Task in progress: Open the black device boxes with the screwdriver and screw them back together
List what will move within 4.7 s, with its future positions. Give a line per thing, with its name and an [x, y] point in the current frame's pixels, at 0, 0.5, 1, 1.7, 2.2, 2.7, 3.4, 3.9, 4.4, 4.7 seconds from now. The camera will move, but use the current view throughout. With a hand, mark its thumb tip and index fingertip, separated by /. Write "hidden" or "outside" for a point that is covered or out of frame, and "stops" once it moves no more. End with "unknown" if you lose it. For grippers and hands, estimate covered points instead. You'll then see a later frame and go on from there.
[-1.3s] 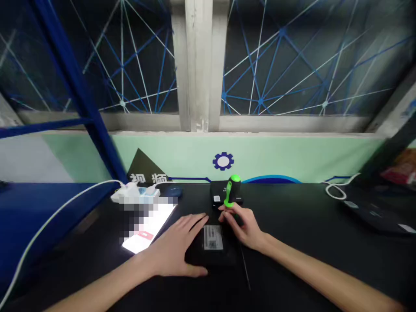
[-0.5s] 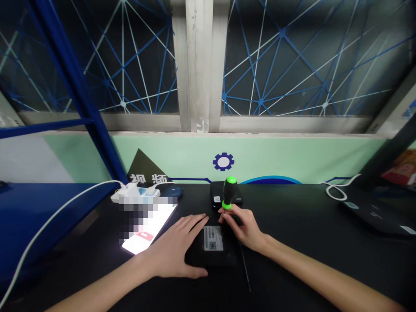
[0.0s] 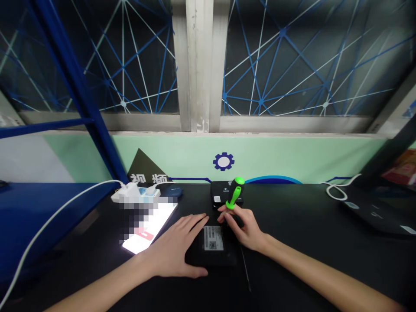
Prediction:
right hand: [226, 217]/[220, 212] [226, 216]/[221, 214] [225, 216]/[221, 216] [224, 217]/[221, 216] [226, 217]/[221, 215] [224, 216]/[222, 215] [227, 213]/[227, 214] [227, 214]/[228, 216] [226, 217]/[226, 220] [225, 217]/[225, 219]

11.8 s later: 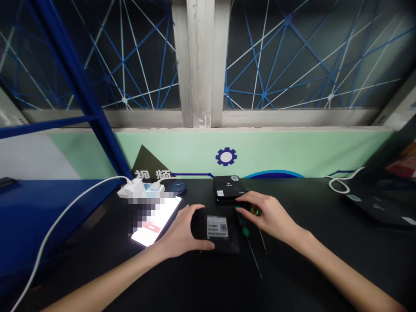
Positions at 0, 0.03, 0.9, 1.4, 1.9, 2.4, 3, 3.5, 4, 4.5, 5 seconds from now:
black device box: [216, 231] [216, 230] [218, 222] [221, 224] [217, 229] [217, 228] [211, 241] [207, 241] [208, 226] [204, 206] [205, 195]
left hand: [214, 248]/[206, 207] [213, 248]/[205, 207] [197, 211]/[209, 211] [205, 220]/[216, 217] [213, 233]/[217, 219] [210, 232]/[213, 217] [210, 234]/[207, 214] [219, 262]/[224, 224] [218, 239]/[213, 208] [210, 209]/[207, 192] [210, 197]/[208, 184]
right hand: [240, 209]/[236, 203] [239, 211]/[235, 202] [233, 225]/[231, 212] [235, 241]/[226, 226] [234, 262]/[222, 230] [233, 249]/[224, 232] [235, 224]/[232, 224] [234, 224]/[238, 229] [233, 228]/[240, 232] [232, 231]/[240, 235] [232, 232]/[241, 235]

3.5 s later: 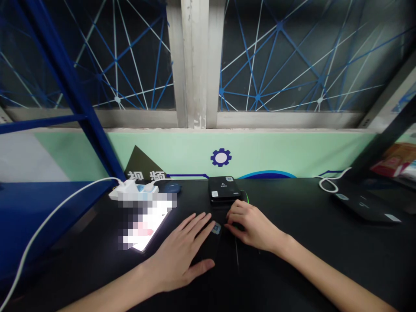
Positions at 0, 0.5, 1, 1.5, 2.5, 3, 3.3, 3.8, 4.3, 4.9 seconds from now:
black device box: [200, 243] [201, 227] [198, 207] [198, 196] [199, 190] stops
black device box: [224, 187] [224, 187] [224, 187] [224, 187] [225, 187] [216, 195] [212, 209] [212, 229] stops
left hand: [213, 263]/[219, 225] [212, 240]/[208, 209] [205, 210]/[202, 193] [205, 198]/[204, 185] [225, 191]/[225, 180] [213, 203]/[217, 188] [208, 216]/[216, 198] [206, 235]/[215, 217] [219, 216]/[219, 197] [220, 215]/[219, 197]
right hand: [228, 225]/[232, 230] [227, 228]/[235, 233] [227, 232]/[235, 235] [227, 232]/[235, 236] [228, 231]/[236, 235] [228, 231]/[237, 237] [236, 226]/[245, 239] [235, 225]/[243, 236] [233, 223]/[241, 234] [232, 222]/[239, 233]

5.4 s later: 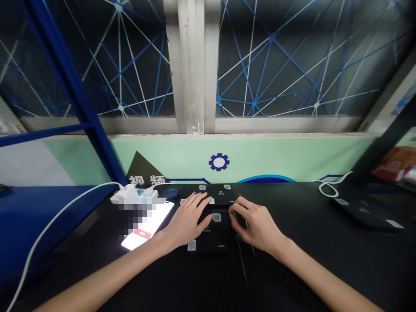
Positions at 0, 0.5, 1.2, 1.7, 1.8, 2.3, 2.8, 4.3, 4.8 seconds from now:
left hand: [213, 217]/[213, 199] [206, 249]/[212, 221] [203, 242]/[206, 213] [205, 239]/[205, 212] [205, 240]/[206, 212] [207, 240]/[198, 217] [204, 239]/[199, 208] [206, 256]/[203, 216] [207, 262]/[204, 215]
right hand: [234, 215]/[232, 217] [235, 209]/[233, 209] [245, 209]/[255, 219] [242, 212]/[254, 221] [244, 212]/[255, 221] [238, 204]/[258, 221] [228, 219]/[224, 206] [244, 216]/[255, 224] [246, 210]/[257, 220]

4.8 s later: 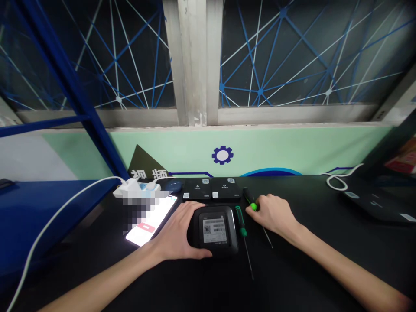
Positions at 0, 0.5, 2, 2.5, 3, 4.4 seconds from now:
lime green and black screwdriver: [252, 204] [255, 180] [230, 190] stops
left hand: [212, 256]/[208, 209] [211, 247]/[209, 211] [209, 240]/[207, 206] stops
right hand: [251, 204]/[263, 214] [257, 183]/[251, 193] [224, 204]/[227, 208] stops

